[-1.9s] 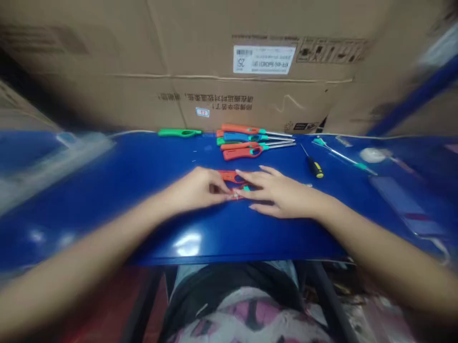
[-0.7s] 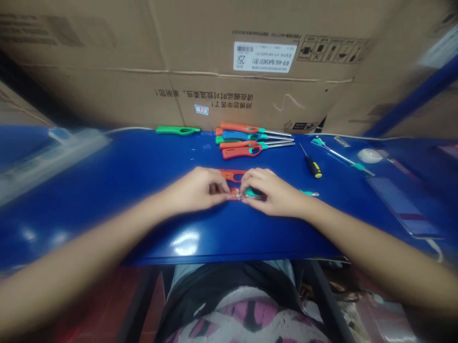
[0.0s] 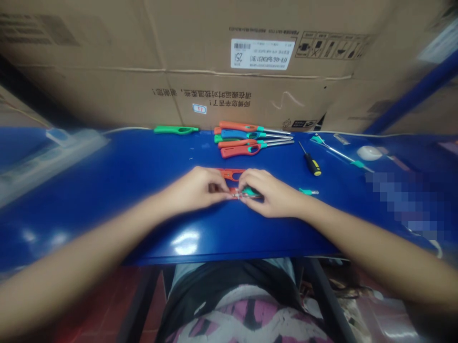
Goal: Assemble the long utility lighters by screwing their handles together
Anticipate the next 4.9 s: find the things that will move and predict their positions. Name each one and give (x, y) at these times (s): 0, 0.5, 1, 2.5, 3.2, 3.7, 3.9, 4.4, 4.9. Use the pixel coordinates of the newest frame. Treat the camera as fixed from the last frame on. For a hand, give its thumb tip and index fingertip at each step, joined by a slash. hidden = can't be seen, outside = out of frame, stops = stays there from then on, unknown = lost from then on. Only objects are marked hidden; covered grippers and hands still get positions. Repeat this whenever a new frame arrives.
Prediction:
orange utility lighter body: (242, 194) (240, 194) (244, 194) (248, 191) stops
orange handle cover half: (228, 174) (228, 174) (228, 174) (228, 174) (228, 174) (228, 174) (228, 174) (238, 172) (243, 168)
left hand: (232, 198)/(231, 196) (230, 198)/(230, 196) (229, 197)/(227, 196) (234, 196)/(246, 198) (233, 197)/(248, 198) (232, 198)/(248, 199) (232, 198)/(248, 198) (234, 198)/(249, 198) (232, 182)/(244, 169)
right hand: (245, 200)/(241, 196) (248, 195)/(241, 188) (265, 195)/(261, 196) (264, 193)/(261, 197) (262, 193)/(260, 198) (265, 192)/(261, 197) (259, 188)/(253, 190) (261, 177)/(259, 178) (256, 163)/(259, 163)

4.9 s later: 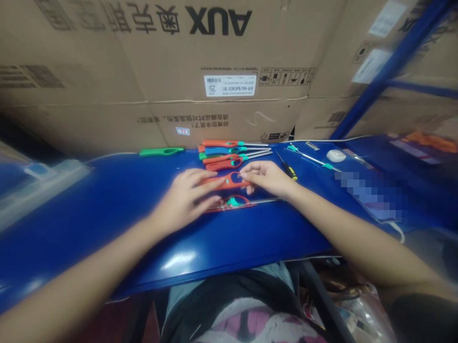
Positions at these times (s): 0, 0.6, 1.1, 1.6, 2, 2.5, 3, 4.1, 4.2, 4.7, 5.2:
orange utility lighter body: (233, 203) (229, 205) (230, 204) (230, 206) (229, 206) (229, 198) (229, 192) (226, 203) (226, 203) (230, 193) (226, 196)
orange handle cover half: (226, 182) (225, 196) (223, 202) (223, 203) (223, 204) (224, 196) (222, 190) (219, 202) (220, 202) (222, 192) (220, 194)
left hand: (216, 196)/(226, 183) (217, 205)/(223, 192) (216, 211)/(221, 202) (214, 213)/(220, 203) (215, 213)/(219, 205) (218, 204)/(218, 198) (221, 201)/(220, 193) (223, 211)/(224, 204) (223, 212)/(224, 207) (216, 204)/(215, 200) (218, 202)/(212, 200)
right hand: (237, 177)/(240, 176) (236, 202)/(231, 191) (235, 208)/(231, 198) (236, 209)/(232, 199) (236, 211)/(232, 199) (236, 201)/(237, 198) (238, 190)/(241, 192) (231, 205)/(227, 203) (231, 206)/(227, 205) (244, 192)/(244, 193) (233, 199)/(236, 198)

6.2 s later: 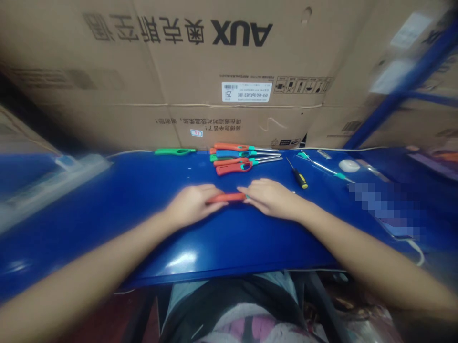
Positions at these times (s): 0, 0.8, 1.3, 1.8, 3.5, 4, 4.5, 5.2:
orange utility lighter body: (235, 198) (234, 202) (231, 199) (241, 177) (241, 169) stops
orange handle cover half: (226, 197) (223, 202) (221, 199) (232, 177) (233, 170) stops
green handle half: (175, 151) (175, 151) (175, 151) (175, 151) (172, 154) (239, 195) (238, 198) (249, 207)
green handle half: (175, 153) (175, 153) (175, 153) (175, 153) (172, 156) (239, 198) (238, 201) (237, 193)
left hand: (226, 203)/(224, 200) (226, 209)/(222, 209) (226, 205)/(220, 205) (229, 180)/(235, 173) (165, 160)/(164, 154) (228, 200)/(231, 194) (233, 204)/(239, 194) (227, 199)/(235, 190)
right hand: (244, 201)/(237, 191) (249, 201)/(249, 203) (245, 200)/(243, 200) (257, 180)/(254, 172) (246, 202)/(236, 192) (247, 201)/(246, 193) (247, 205)/(256, 204) (253, 199)/(253, 203)

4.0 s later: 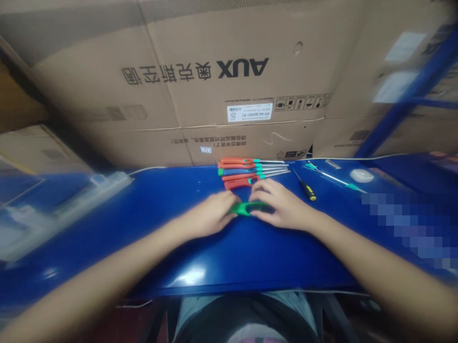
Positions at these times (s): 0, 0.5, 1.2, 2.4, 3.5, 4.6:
green handle half: (245, 208) (244, 211) (255, 220) (244, 220) (246, 222) (237, 222)
green handle half: (245, 211) (244, 214) (243, 206) (235, 204) stops
metal lighter nozzle tube: (336, 179) (336, 179) (336, 179) (336, 179) (331, 175) (258, 207)
left hand: (235, 213)/(239, 206) (240, 217)/(246, 206) (235, 212)/(242, 203) (236, 223)/(243, 211) (240, 230)/(244, 217) (231, 211)/(234, 200)
right hand: (253, 214)/(252, 206) (254, 218)/(263, 217) (259, 212)/(260, 216) (259, 213)/(254, 211) (326, 176)/(325, 173) (259, 205)/(258, 209)

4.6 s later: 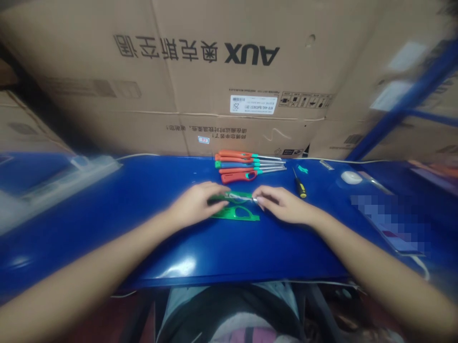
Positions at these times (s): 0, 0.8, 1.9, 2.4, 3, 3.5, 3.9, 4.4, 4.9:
metal lighter nozzle tube: (258, 200) (259, 201) (263, 216) stops
left hand: (227, 203)/(232, 193) (231, 201)/(236, 200) (230, 211)/(235, 210) (235, 212)/(238, 211) (233, 209)/(238, 207) stops
right hand: (257, 199)/(255, 203) (259, 204)/(257, 202) (264, 219)/(264, 218) (265, 215)/(268, 216) (259, 214)/(270, 216) (248, 220)/(246, 214) stops

